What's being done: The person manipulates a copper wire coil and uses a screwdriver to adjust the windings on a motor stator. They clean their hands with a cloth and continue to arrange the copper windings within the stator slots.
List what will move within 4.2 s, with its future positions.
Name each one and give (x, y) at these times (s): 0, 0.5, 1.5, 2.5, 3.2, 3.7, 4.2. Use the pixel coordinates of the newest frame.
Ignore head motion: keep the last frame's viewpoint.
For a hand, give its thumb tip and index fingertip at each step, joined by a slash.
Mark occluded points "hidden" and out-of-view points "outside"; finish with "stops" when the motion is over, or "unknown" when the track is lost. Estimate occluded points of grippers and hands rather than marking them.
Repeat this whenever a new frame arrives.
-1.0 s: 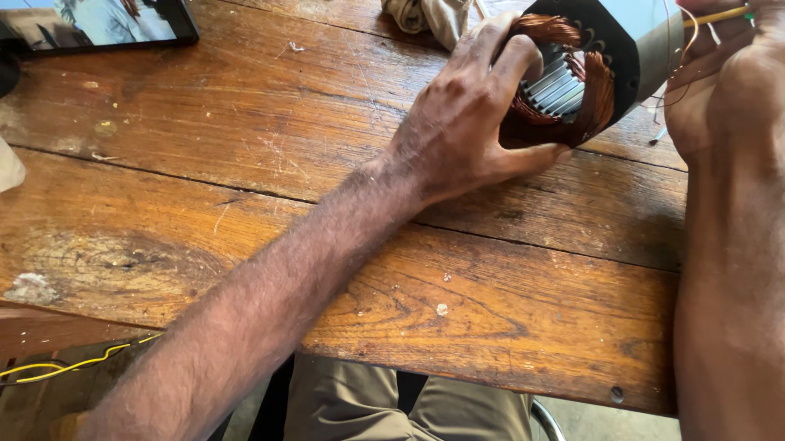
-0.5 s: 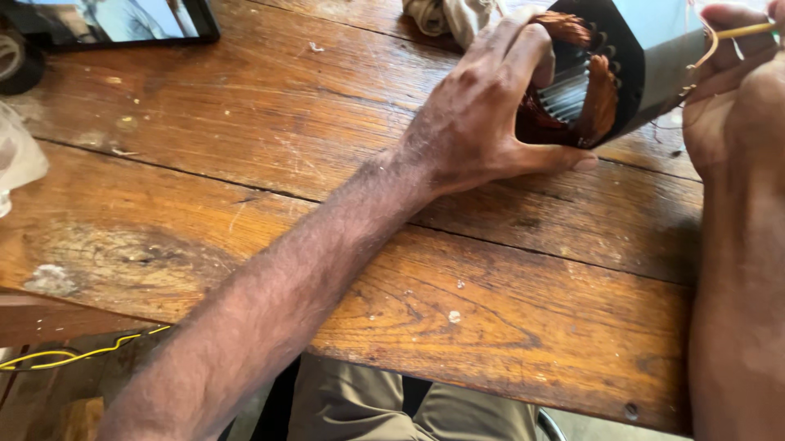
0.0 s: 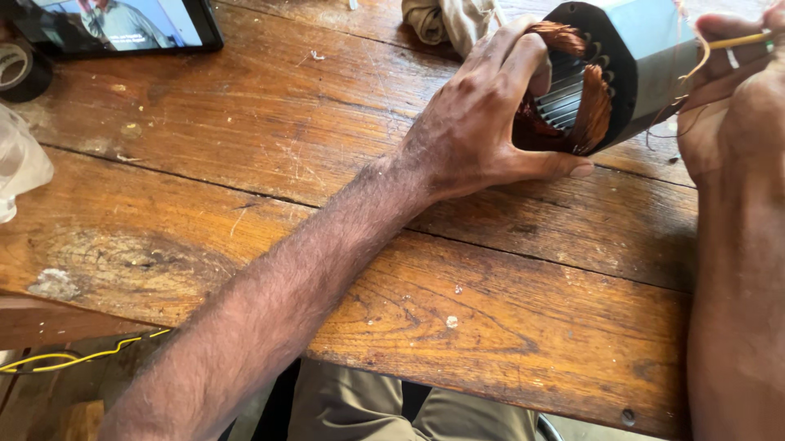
green-handled screwdriver with yellow shaft: (756, 38) (755, 41) (751, 50) (748, 53) (755, 51) stops
left hand: (584, 166)/(552, 50) (510, 103)/(515, 53) (501, 93)/(508, 37) (507, 86)/(529, 20) (511, 93)/(528, 24) (521, 102)/(518, 80) (503, 86)/(516, 63)
right hand: outside/(724, 15) outside/(759, 12) outside/(758, 31) outside/(744, 33) outside/(757, 30) outside/(758, 32) outside/(764, 26)

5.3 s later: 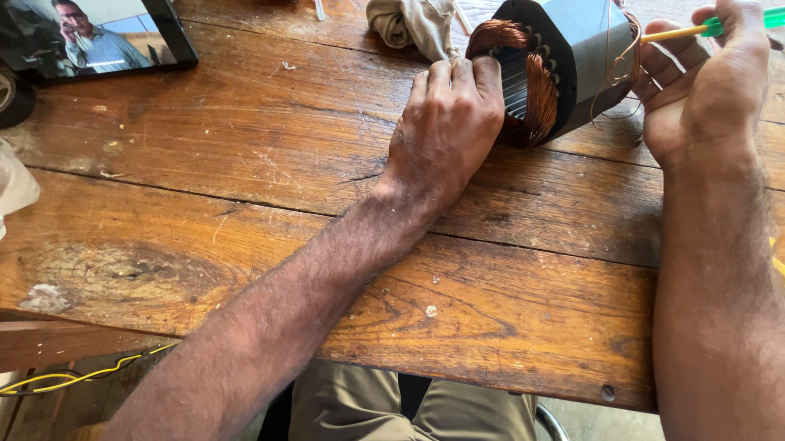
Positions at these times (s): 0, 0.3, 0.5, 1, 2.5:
left hand: (468, 89)/(471, 61) (466, 83)/(471, 58) (464, 84)/(471, 64) (469, 87)/(473, 75) (582, 149)/(533, 33)

